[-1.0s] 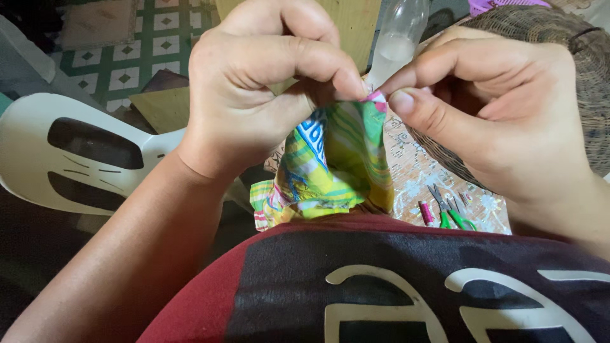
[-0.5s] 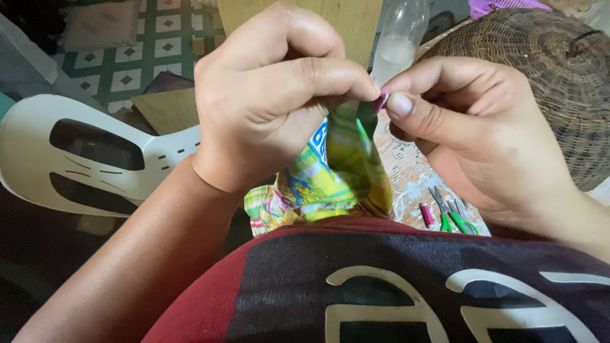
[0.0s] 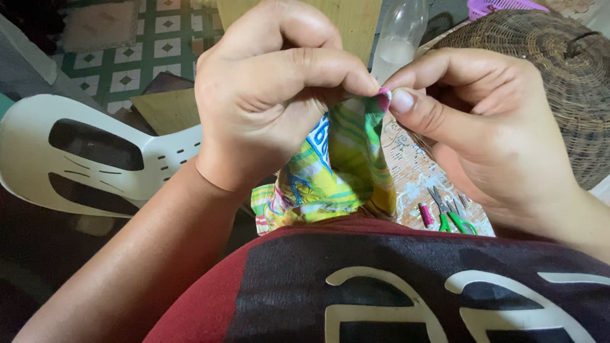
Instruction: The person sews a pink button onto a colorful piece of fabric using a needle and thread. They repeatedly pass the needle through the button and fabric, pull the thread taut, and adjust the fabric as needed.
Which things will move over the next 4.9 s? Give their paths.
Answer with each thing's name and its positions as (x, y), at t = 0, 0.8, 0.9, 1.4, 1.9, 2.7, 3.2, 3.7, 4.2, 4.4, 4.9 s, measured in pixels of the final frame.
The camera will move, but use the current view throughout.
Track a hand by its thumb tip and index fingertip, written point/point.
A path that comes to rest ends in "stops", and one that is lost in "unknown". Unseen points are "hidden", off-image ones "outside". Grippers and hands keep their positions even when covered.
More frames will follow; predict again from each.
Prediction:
colorful plaid fabric garment: (335, 167) (330, 172) (329, 171) (325, 167) (330, 165) (340, 156) (344, 162) (342, 162) (342, 162) (342, 166) (340, 179)
sewing needle with pink thread: (383, 90) hidden hidden hidden hidden (454, 20) (412, 58) (383, 71) (388, 77) (427, 32) (450, 54)
left hand: (349, 85)/(358, 86) (356, 92)/(367, 89) (352, 90)/(362, 90) (340, 89)/(355, 82) (367, 97)/(372, 96) (347, 60)/(339, 61) (360, 77)/(350, 73) (360, 75)/(349, 74) (360, 78)/(350, 73) (366, 86)/(358, 83) (362, 113)/(362, 113)
right hand: (403, 102)/(397, 91) (397, 87)/(392, 84) (392, 84)/(387, 84) (387, 69)/(376, 64) (370, 72)/(371, 77) (491, 2)/(486, 22) (428, 47)/(430, 51) (396, 71)/(400, 66) (405, 76)/(407, 73) (430, 63)/(414, 65) (506, 1)/(493, 8)

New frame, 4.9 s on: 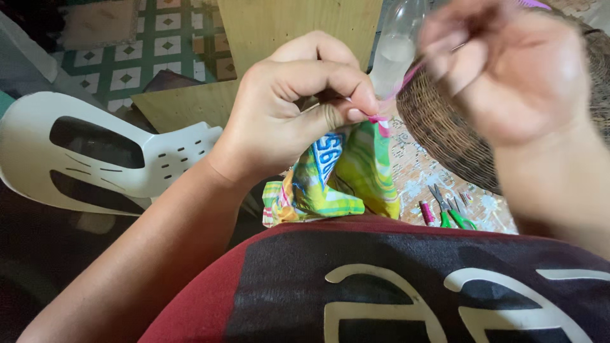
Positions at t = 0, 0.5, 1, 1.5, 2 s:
sewing needle with pink thread: (452, 50) (515, 41) hidden hidden hidden
left hand: (364, 109)/(364, 109) (353, 111)/(354, 110) (355, 123)/(360, 118) (352, 128)/(361, 122) (352, 138)/(361, 133)
right hand: outside/(496, 2) outside/(586, 18) (406, 116)/(395, 84) (381, 134)/(367, 118) (408, 157)/(379, 160)

